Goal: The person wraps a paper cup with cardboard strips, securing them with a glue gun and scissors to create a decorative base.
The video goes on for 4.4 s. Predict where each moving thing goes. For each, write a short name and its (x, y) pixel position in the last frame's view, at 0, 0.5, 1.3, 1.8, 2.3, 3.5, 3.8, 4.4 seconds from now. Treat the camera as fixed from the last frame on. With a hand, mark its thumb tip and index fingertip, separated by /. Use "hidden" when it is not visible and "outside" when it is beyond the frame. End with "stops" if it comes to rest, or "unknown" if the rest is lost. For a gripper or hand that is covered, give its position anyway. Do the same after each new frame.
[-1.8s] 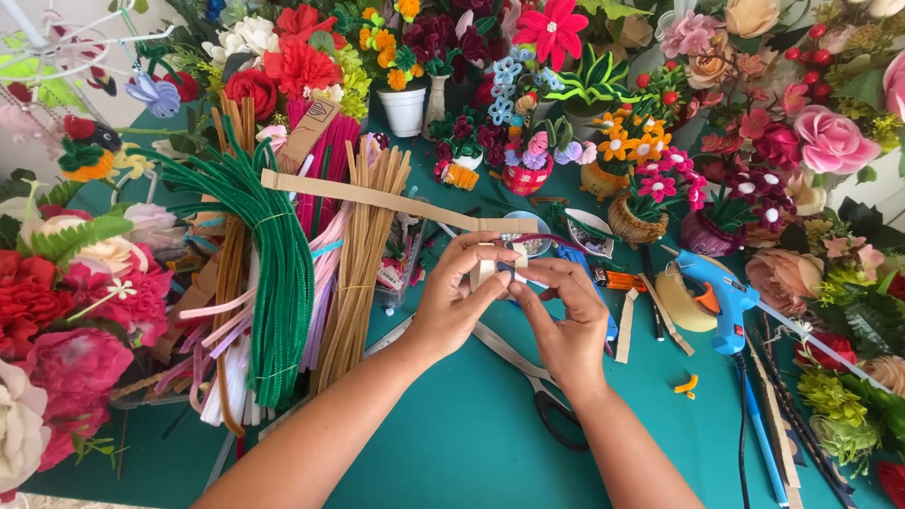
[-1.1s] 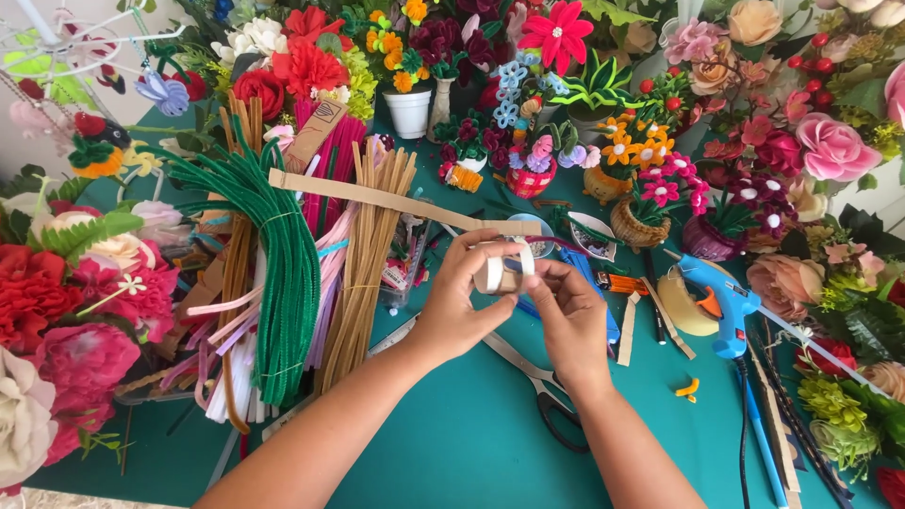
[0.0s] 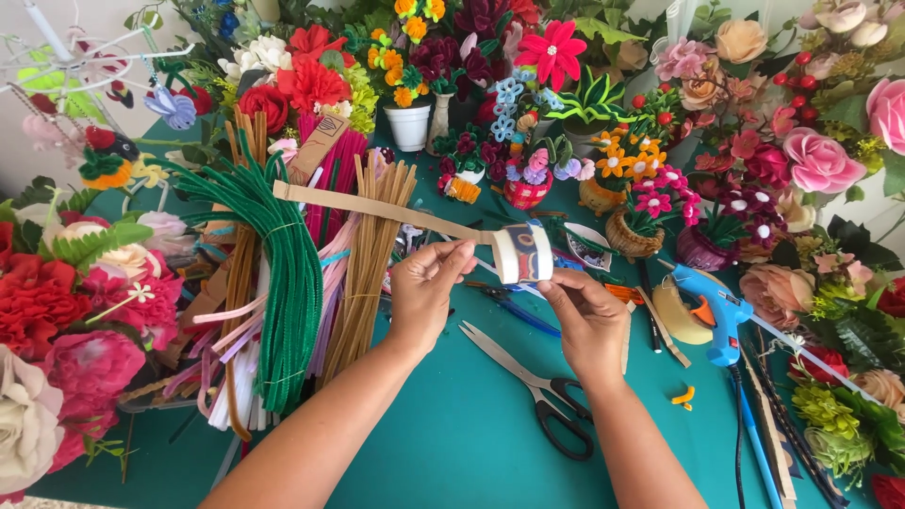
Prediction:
small white paper cup: (522, 254) (504, 263) (496, 278) (487, 271) (491, 272) (489, 286) (488, 289) (492, 298)
left hand: (471, 250)/(474, 244) (468, 240)/(475, 239) (486, 257)/(488, 251) (467, 245)/(476, 252) (464, 247)/(479, 255) (456, 245)/(492, 269) (458, 250)/(492, 276) (472, 259)/(496, 245)
right hand: (538, 284)/(541, 277) (529, 292)/(529, 286) (492, 318)/(499, 291) (477, 321)/(478, 303) (515, 296)/(534, 257) (486, 319)/(507, 269) (491, 318)/(503, 276) (480, 337)/(529, 256)

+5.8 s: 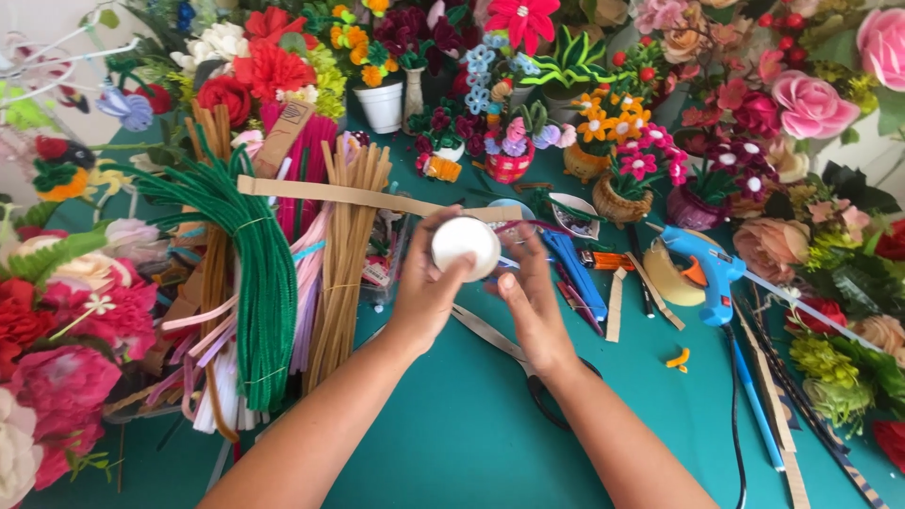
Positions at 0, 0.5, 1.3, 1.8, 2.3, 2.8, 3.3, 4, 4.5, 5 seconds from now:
small white paper cup: (465, 249) (423, 229) (434, 237) (442, 243) (442, 246) (450, 246) (457, 251) (465, 256) stops
short cardboard strip: (655, 294) hidden hidden hidden hidden hidden hidden (476, 260) (464, 266) (460, 259)
left hand: (473, 257)/(457, 212) (436, 233)/(409, 199) (441, 244)/(424, 217) (447, 249)/(434, 219) (445, 253)/(433, 219) (462, 258)/(443, 225) (463, 241)/(455, 230) (446, 232)/(458, 220) (439, 230)/(457, 212) (457, 246)/(459, 215)
right hand: (506, 274)/(522, 224) (661, 225)/(629, 250) (634, 276)/(627, 265) (636, 274)/(634, 262) (633, 271)/(641, 265) (618, 271)/(633, 269) (578, 253)/(571, 242) (499, 274)/(495, 263) (486, 281)/(481, 260) (486, 279)/(481, 258)

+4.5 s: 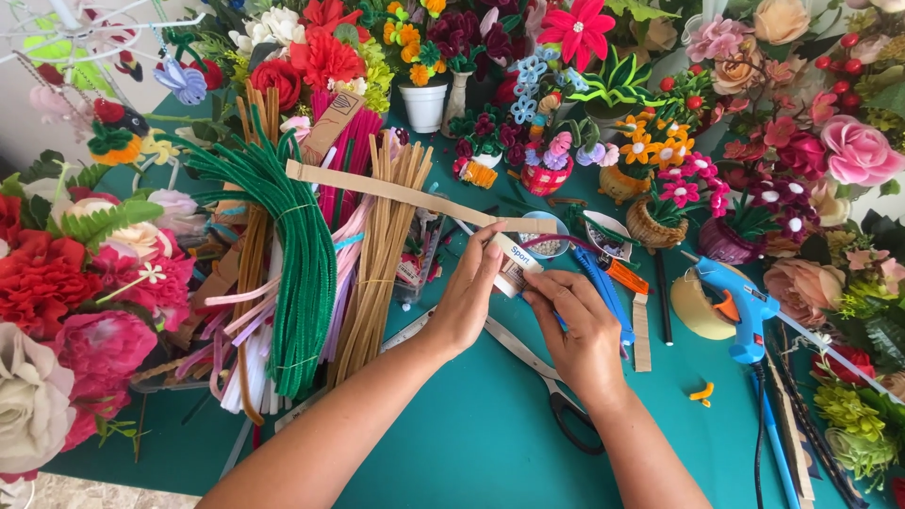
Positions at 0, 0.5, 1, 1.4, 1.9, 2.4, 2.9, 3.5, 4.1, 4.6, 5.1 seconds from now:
small white paper cup: (512, 264) (512, 263) (506, 256) (508, 260) (506, 263) (509, 270) (509, 270) (515, 268) (493, 252) (482, 276) (472, 279)
short cardboard strip: (512, 276) (509, 268) (511, 268) (511, 266) (509, 272) (508, 282) (510, 282) (513, 280) (596, 213) (540, 240) (492, 253)
left hand: (495, 237)/(505, 221) (510, 255)/(508, 223) (490, 248)/(498, 219) (484, 237)/(503, 219) (476, 237)/(512, 226) (482, 240)/(526, 234) (487, 241)/(528, 235) (492, 243)/(525, 229) (505, 237)/(497, 218) (520, 274)/(508, 250) (487, 238)/(484, 222)
right hand: (529, 293)/(527, 271) (530, 291)/(527, 269) (538, 288)/(536, 274) (543, 285)/(544, 275) (541, 290)/(547, 281) (540, 297)/(551, 283) (540, 293)/(553, 281) (540, 292)/(548, 283) (624, 258)/(631, 261) (569, 279)/(583, 281) (648, 287)/(653, 288)

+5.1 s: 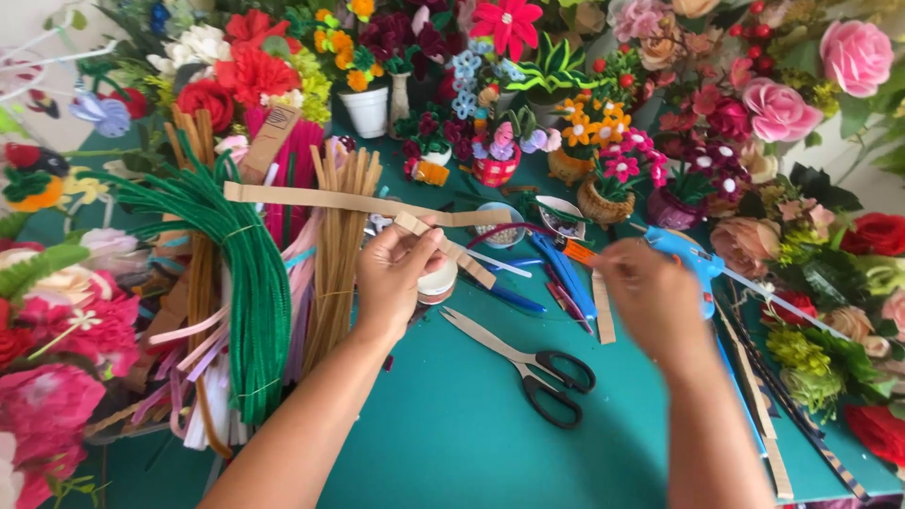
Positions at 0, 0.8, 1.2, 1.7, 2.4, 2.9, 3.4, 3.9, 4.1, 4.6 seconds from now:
short cardboard strip: (445, 249) (541, 362) (554, 352) (487, 367) (479, 339) stops
blue hot glue gun: (693, 260) (708, 262) (718, 263) (573, 284) (554, 323) (548, 323) (549, 327) (554, 316) stops
black-handled scissors: (520, 362) (548, 333) (540, 308) stops
left hand: (439, 235)/(435, 220) (557, 336)/(524, 348) (564, 329)/(561, 335) (502, 377)/(486, 370) (454, 371)/(476, 345) (458, 374)/(475, 349) (455, 379)/(476, 352) (459, 379)/(477, 354) (459, 379)/(476, 355) (452, 384)/(476, 349)
right hand: (598, 262)/(602, 262) (723, 281)/(711, 304) (709, 307)/(699, 273) (577, 316)/(570, 296) (564, 358)/(556, 335) (558, 357)/(548, 336) (559, 360)/(545, 338) (561, 353)/(567, 348) (561, 352)/(556, 328) (563, 351)/(568, 344)

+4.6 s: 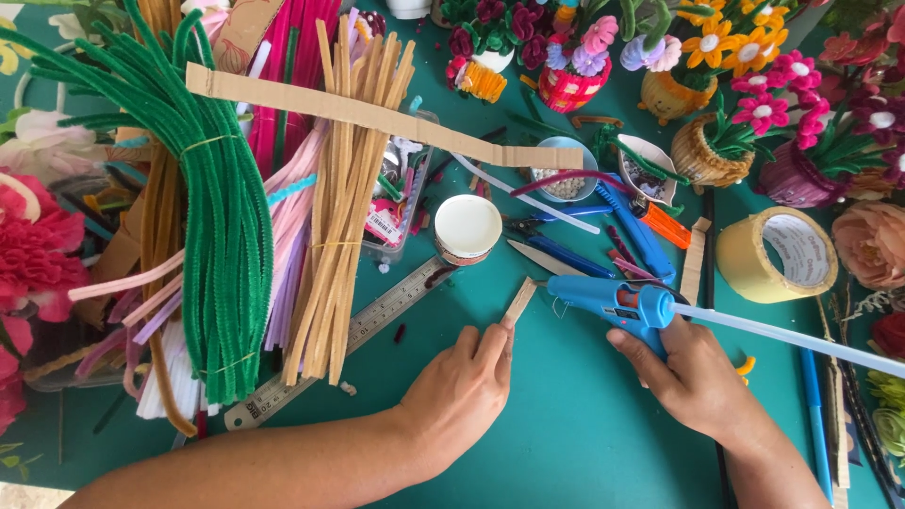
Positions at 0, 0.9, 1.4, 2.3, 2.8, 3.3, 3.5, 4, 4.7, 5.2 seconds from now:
blue hot glue gun: (621, 304) (607, 320) (599, 332) (588, 349) (582, 361) (577, 369) (575, 375) (573, 376) (588, 353) (737, 278)
left hand: (472, 358)/(507, 324) (466, 375)/(496, 332) (466, 386)/(491, 347) (450, 393)/(461, 399) (433, 403)/(457, 410) (454, 388)/(461, 399) (442, 396)/(459, 406) (447, 392)/(460, 402) (438, 396)/(457, 401) (452, 393)/(463, 389)
right hand: (617, 345)/(624, 335) (608, 361)/(604, 347) (602, 372)/(609, 375) (595, 390)/(578, 354) (591, 403)/(571, 360) (589, 412)/(567, 373) (589, 418)/(607, 424) (587, 419)/(564, 376) (598, 395)/(580, 355) (755, 304)/(686, 329)

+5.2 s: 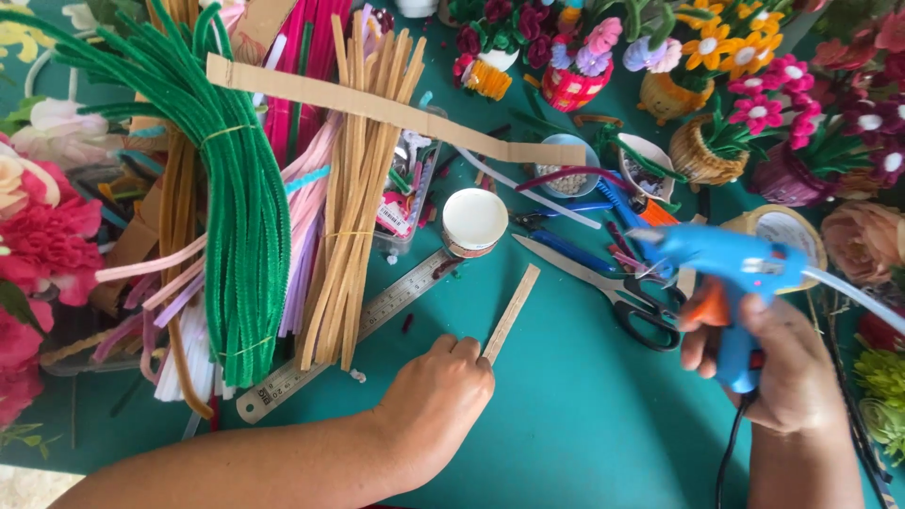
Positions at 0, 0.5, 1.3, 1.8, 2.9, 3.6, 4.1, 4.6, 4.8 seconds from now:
small white paper cup: (474, 222) (474, 222) (474, 222) (474, 222) (474, 222) (474, 222) (496, 219) (535, 204) (518, 202)
short cardboard strip: (509, 317) (508, 316) (507, 324) (504, 323) (537, 268) (578, 222) (610, 227) (624, 250) (633, 252)
blue hot glue gun: (735, 270) (820, 243) (817, 261) stops
left hand: (457, 383)/(469, 380) (449, 376)/(462, 380) (471, 359)/(469, 329) (485, 341)/(471, 314) (525, 292)/(515, 289) (567, 263)/(555, 204) (494, 246)/(494, 190) (540, 185)/(533, 141) (489, 170)/(513, 185)
right hand: (752, 295)/(685, 321) (821, 233)/(790, 299) (556, 279)/(524, 265) (539, 276)/(542, 281) (579, 272)/(581, 222) (593, 217)/(598, 207) (635, 212)/(633, 184) (637, 230)/(647, 202) (646, 228)/(652, 207)

